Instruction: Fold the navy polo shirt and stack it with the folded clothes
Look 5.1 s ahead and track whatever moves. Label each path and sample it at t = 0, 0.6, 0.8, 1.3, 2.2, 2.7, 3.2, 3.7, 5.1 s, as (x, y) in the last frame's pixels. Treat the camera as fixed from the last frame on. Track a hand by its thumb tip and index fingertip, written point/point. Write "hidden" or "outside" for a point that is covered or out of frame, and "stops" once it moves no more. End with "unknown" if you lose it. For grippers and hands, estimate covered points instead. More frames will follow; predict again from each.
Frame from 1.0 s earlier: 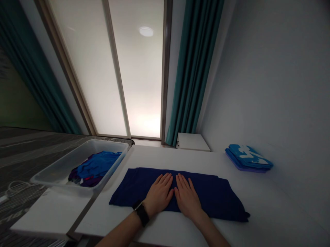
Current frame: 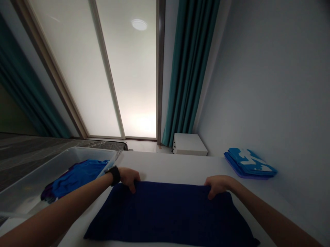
navy polo shirt: (172, 211) (172, 156) (174, 170) (172, 189) (172, 197) (173, 196) (173, 196) (173, 195) (171, 194)
left hand: (133, 194)/(136, 192) (143, 152)/(142, 152) (136, 169)/(140, 171) (120, 206)/(130, 201) (118, 213)/(125, 212) (114, 207)/(118, 201) (113, 212)/(117, 198) (110, 209)/(115, 200) (116, 178)/(122, 177)
right hand: (212, 201)/(207, 198) (208, 156)/(205, 156) (216, 182)/(209, 177) (225, 215)/(216, 209) (228, 222)/(221, 217) (148, 195)/(141, 192) (129, 180)/(127, 179) (124, 181)/(125, 180) (142, 186)/(133, 186)

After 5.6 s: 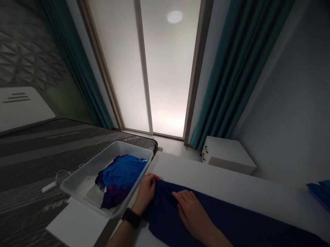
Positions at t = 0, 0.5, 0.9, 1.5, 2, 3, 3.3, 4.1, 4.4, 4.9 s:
navy polo shirt: (214, 217) (215, 221) (217, 219) (218, 222) (218, 223) (219, 228) (219, 228) (217, 225) stops
left hand: (154, 179)/(159, 180) (155, 181)/(156, 177) (153, 183)/(156, 177) (151, 209)/(154, 204) (152, 214)/(155, 206) (190, 192)/(188, 194) (189, 193)/(187, 193) (183, 184)/(178, 189) (184, 183)/(179, 186) (181, 182)/(177, 185)
right hand: (182, 205)/(171, 195) (164, 180)/(161, 179) (162, 175)/(161, 178) (162, 181)/(162, 183) (163, 176)/(162, 179) (211, 200)/(213, 206) (219, 204)/(224, 213) (226, 199)/(232, 210) (238, 204)/(243, 214) (235, 201)/(238, 206)

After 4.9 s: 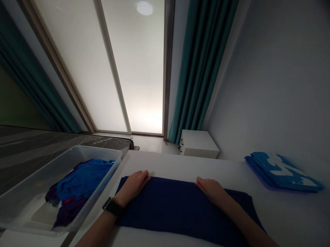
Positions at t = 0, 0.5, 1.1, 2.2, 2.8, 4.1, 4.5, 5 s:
left hand: (150, 177)/(146, 180) (183, 199)/(186, 185) (158, 176)/(158, 179) (218, 190)/(217, 189) (216, 186)/(215, 187) (223, 208)/(221, 190) (200, 212)/(198, 189) (195, 209)/(197, 187)
right hand: (196, 183)/(199, 187) (197, 182)/(198, 186) (198, 182)/(200, 188) (237, 193)/(236, 197) (235, 189)/(233, 191) (222, 207)/(221, 190) (221, 208)/(221, 190) (217, 206)/(214, 188)

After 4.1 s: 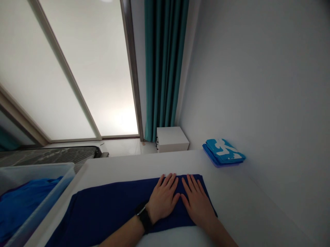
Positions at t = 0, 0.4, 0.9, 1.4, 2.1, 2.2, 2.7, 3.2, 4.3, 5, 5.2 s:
left hand: (180, 196)/(180, 180) (159, 206)/(159, 185) (156, 204)/(159, 183) (137, 212)/(146, 188) (130, 212)/(135, 188) (130, 213)/(135, 188) (129, 209)/(135, 188) (115, 204)/(120, 185) (150, 225)/(163, 201) (128, 230)/(145, 205) (125, 234)/(143, 206)
right hand: (181, 195)/(182, 180) (181, 195)/(182, 180) (177, 195)/(175, 180) (145, 204)/(145, 188) (139, 212)/(145, 187) (139, 213)/(145, 188) (133, 209)/(139, 188) (129, 214)/(137, 190) (170, 193)/(177, 178) (170, 179)/(169, 165) (170, 175)/(172, 165)

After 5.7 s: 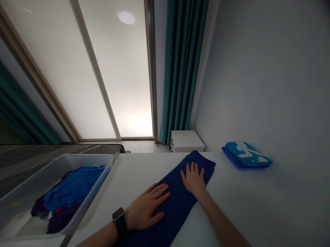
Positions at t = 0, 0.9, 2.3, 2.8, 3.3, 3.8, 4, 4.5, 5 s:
navy polo shirt: (172, 200) (180, 202) (181, 213) stops
left hand: (163, 216)/(173, 194) (167, 222)/(177, 199) (157, 207)/(167, 196) (156, 202)/(162, 197) (163, 183)/(162, 187) (162, 183)/(162, 182) (161, 188)/(162, 182) (163, 172)/(162, 176) (161, 170)/(164, 164)
right hand: (182, 171)/(188, 164) (176, 170)/(181, 162) (161, 216)/(166, 191) (162, 227)/(161, 202) (164, 231)/(157, 215) outside/(153, 237) outside/(153, 239) outside/(150, 236) (164, 226)/(163, 202)

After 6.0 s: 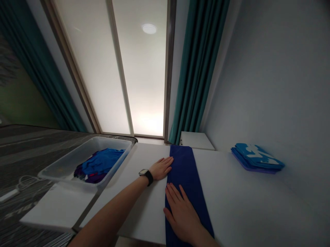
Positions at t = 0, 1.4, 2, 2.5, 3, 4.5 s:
navy polo shirt: (186, 196) (186, 196) (186, 196) (185, 189) stops
left hand: (172, 168)/(175, 160) (171, 217)/(186, 207) (172, 238)/(190, 228) (184, 205)/(175, 216) (180, 201)/(180, 213) unknown

